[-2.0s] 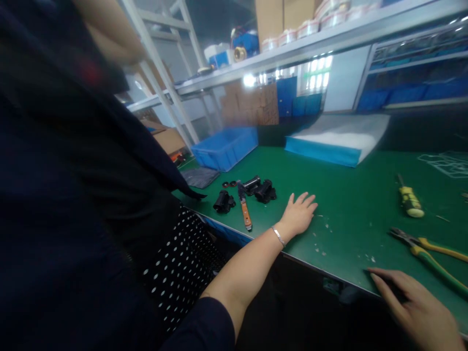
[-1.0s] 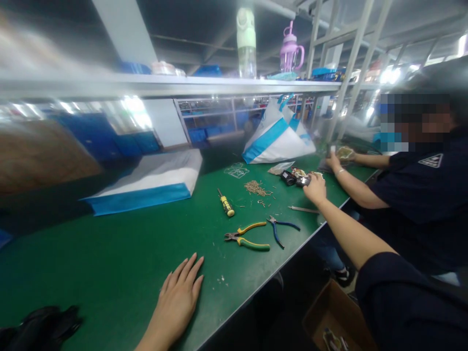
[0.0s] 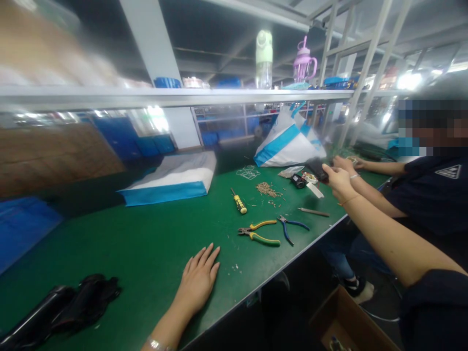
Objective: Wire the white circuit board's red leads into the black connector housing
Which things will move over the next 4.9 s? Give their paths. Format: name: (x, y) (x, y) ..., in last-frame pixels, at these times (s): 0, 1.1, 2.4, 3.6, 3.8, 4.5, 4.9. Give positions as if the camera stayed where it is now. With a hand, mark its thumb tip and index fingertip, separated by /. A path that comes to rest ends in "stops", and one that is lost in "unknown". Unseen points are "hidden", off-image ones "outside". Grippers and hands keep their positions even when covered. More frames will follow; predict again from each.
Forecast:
black connector housing: (319, 171) (191, 261) (174, 270) (179, 270) (174, 268) (179, 271) (167, 269)
white circuit board with red leads: (315, 189) (224, 230) (222, 228) (221, 239) (216, 243) (216, 254) (212, 243)
left hand: (217, 264)/(218, 249) (214, 273)/(169, 247) (178, 286)/(174, 249) (194, 279)/(183, 256) (192, 274)/(177, 255) (184, 285)/(179, 272) (171, 280)/(173, 275)
right hand: (323, 166)/(324, 170) (199, 254)/(205, 251) (228, 239)/(232, 236) (219, 248)/(218, 223) (222, 246)/(208, 237) (218, 259)/(210, 255) (221, 244)/(219, 245)

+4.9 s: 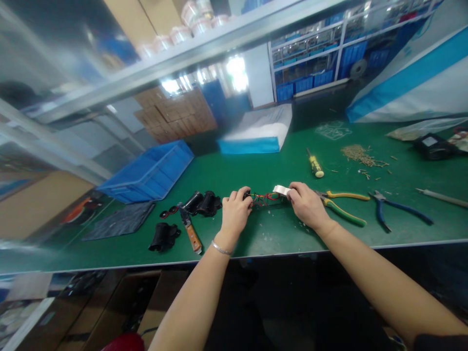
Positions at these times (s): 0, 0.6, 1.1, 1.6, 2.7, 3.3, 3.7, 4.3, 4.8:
black connector housing: (248, 200) (255, 205) (257, 203) (259, 204) (258, 201) (256, 206) (256, 208) stops
white circuit board with red leads: (283, 192) (292, 185) (295, 184) hidden (289, 195) (287, 200) stops
yellow-green cutting pliers: (339, 203) (339, 203) (339, 203) (339, 203) (339, 203) (334, 202) (313, 214) (278, 234) (279, 232)
left hand: (250, 208)/(251, 205) (254, 218)/(265, 204) (259, 216)/(264, 221) (260, 215)/(268, 215) (266, 207)/(263, 199) (261, 212)/(257, 198) (261, 212)/(256, 206) (259, 214)/(256, 207) (259, 216)/(257, 207)
right hand: (292, 196)/(289, 196) (295, 198)/(285, 188) (299, 195)/(290, 185) (271, 193)/(278, 188) (283, 215)/(276, 210) (331, 207)/(340, 192) unknown

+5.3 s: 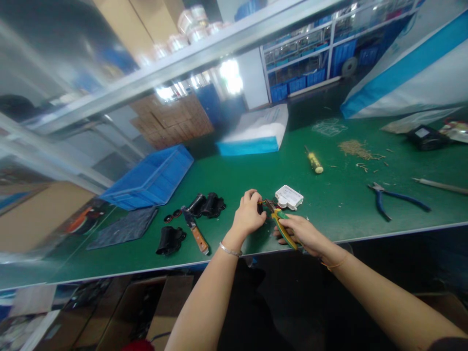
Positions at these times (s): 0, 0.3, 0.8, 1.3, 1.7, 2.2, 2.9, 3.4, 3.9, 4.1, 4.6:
black connector housing: (260, 208) (260, 208) (259, 207) (258, 206) (258, 206) (260, 206) (260, 206) (260, 203) (247, 199) (246, 199) (242, 201)
white circuit board with red leads: (289, 197) (289, 197) (289, 197) (289, 197) (289, 197) (289, 197) (286, 199) (309, 179) (323, 172) (319, 174) (312, 181)
yellow-green cutting pliers: (284, 223) (286, 222) (285, 223) (286, 223) (285, 223) (293, 217) (340, 191) stops
left hand: (263, 213)/(261, 204) (263, 213)/(261, 204) (262, 213)/(263, 203) (261, 213)/(262, 205) (262, 213)/(260, 206) (262, 213)/(262, 206) (262, 213)/(262, 203) (268, 206)/(261, 202) (250, 206)/(246, 200) (248, 206)/(244, 200) (250, 208)/(239, 199)
right hand: (280, 221)/(277, 222) (277, 218)/(279, 222) (276, 220)/(276, 222) (275, 218)/(278, 223) (275, 218)/(278, 225) (287, 208)/(283, 210) (285, 214)/(287, 188) (318, 175)/(310, 174) (338, 169)/(328, 167) (334, 169)/(324, 167) (323, 174)/(316, 175)

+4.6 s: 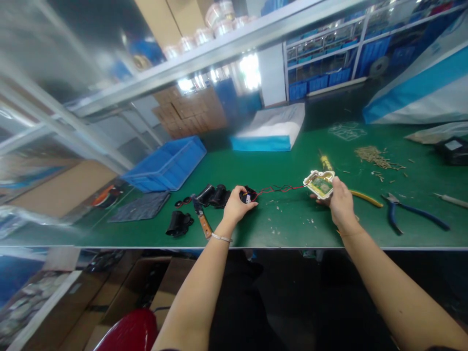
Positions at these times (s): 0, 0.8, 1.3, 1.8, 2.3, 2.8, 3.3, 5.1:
black connector housing: (249, 196) (248, 196) (257, 200) (260, 201) (270, 200) (268, 196) stops
white circuit board with red leads: (320, 184) (313, 188) (312, 188) (312, 188) (312, 188) (313, 188) (362, 229) hidden
left hand: (256, 203)/(246, 193) (258, 206)/(246, 193) (260, 215)/(259, 194) (257, 211)/(261, 196) (265, 210)/(268, 196) (267, 208)/(271, 191) (269, 205)/(270, 189) (270, 205)/(270, 189)
right hand: (333, 178)/(325, 178) (320, 187)/(328, 176) (281, 207)/(272, 197) (260, 210)/(267, 218) (275, 208)/(285, 220) (302, 199)/(315, 212) outside unknown

